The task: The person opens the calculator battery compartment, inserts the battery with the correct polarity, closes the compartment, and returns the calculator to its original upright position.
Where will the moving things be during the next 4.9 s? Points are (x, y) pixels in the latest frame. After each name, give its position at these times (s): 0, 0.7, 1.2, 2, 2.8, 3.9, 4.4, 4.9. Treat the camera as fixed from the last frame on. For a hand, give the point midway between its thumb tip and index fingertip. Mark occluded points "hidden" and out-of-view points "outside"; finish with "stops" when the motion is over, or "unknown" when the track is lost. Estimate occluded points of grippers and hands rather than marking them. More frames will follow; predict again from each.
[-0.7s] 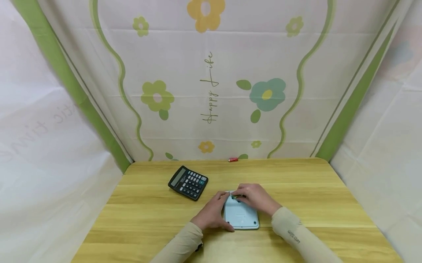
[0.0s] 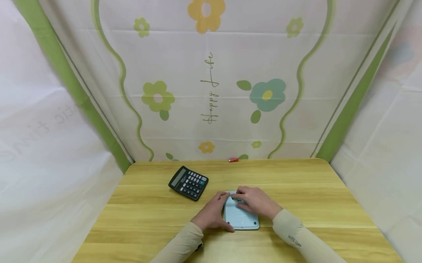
right hand: (234, 203) (234, 204) (235, 203) (244, 202) (244, 202) (259, 198) (256, 202) (257, 202)

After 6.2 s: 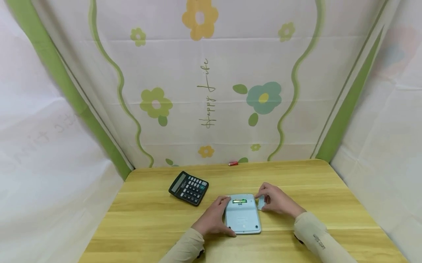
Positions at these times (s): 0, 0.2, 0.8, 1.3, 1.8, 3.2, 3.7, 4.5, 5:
light blue battery cover: (261, 202) (260, 199) (257, 192) (259, 188) (256, 190) (251, 191) (243, 192) (238, 199) (238, 200)
right hand: (259, 205) (259, 202) (255, 191) (257, 188) (256, 190) (252, 190) (243, 195) (235, 205) (236, 206)

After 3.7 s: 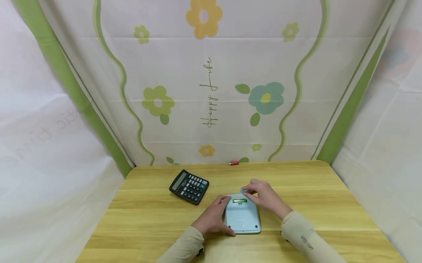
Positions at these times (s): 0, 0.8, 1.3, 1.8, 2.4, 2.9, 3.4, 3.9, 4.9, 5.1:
light blue battery cover: (244, 191) (238, 198) (239, 200) (239, 200) (239, 200) (239, 200) (240, 201) (240, 201) hidden hidden
right hand: (243, 195) (235, 204) (236, 206) (237, 207) (239, 209) (239, 209) (244, 209) (252, 208) (253, 199) (251, 199)

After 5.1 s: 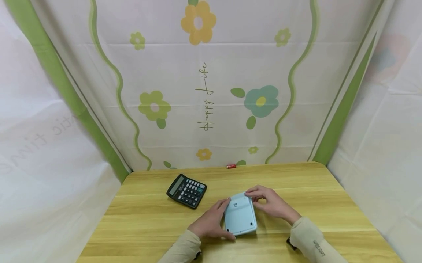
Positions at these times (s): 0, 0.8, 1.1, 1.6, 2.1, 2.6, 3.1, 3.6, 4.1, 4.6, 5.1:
light blue calculator: (240, 214) (236, 213) (234, 213) (231, 211) (228, 207) (223, 206) (220, 206) (220, 208) (220, 211) stops
left hand: (234, 218) (235, 215) (236, 217) (235, 218) (228, 214) (220, 212) (214, 212) (211, 214) (208, 221) (208, 225) (208, 225)
right hand: (249, 201) (241, 198) (239, 197) (235, 196) (234, 191) (233, 191) (230, 191) (228, 195) (229, 202) stops

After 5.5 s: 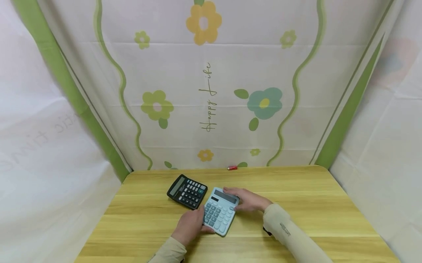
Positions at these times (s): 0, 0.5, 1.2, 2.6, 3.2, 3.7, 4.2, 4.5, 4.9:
light blue calculator: (220, 211) (220, 203) (218, 200) stops
black calculator: (187, 191) (187, 191) (187, 191) (188, 192) (187, 192) (186, 193) (182, 200) (177, 207) (173, 221)
left hand: (208, 224) (208, 217) (207, 217) (181, 191) (171, 190) (170, 192) (165, 200) (160, 208) (156, 221)
right hand: (228, 202) (227, 194) (224, 191) (220, 186) (209, 192) (205, 195) (206, 197) (207, 198) (206, 201)

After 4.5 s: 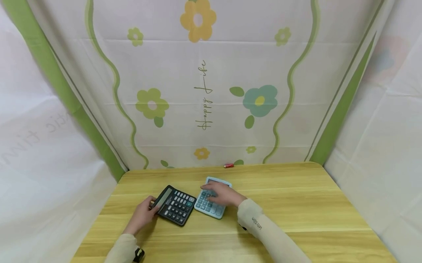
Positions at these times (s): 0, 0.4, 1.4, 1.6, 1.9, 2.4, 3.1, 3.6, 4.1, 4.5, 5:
black calculator: (174, 205) (170, 220) (207, 236) (216, 239) (225, 238) (236, 233) (246, 228) (247, 228) (248, 228) (246, 224) (246, 221)
left hand: (157, 207) (153, 220) (194, 226) (203, 226) (211, 225) (221, 232) (230, 235) (231, 233) (236, 230) (236, 223) (242, 219)
right hand: (203, 196) (202, 200) (211, 213) (220, 217) (231, 215) (244, 211) (255, 208) (254, 208) (254, 208) (254, 208) (249, 208)

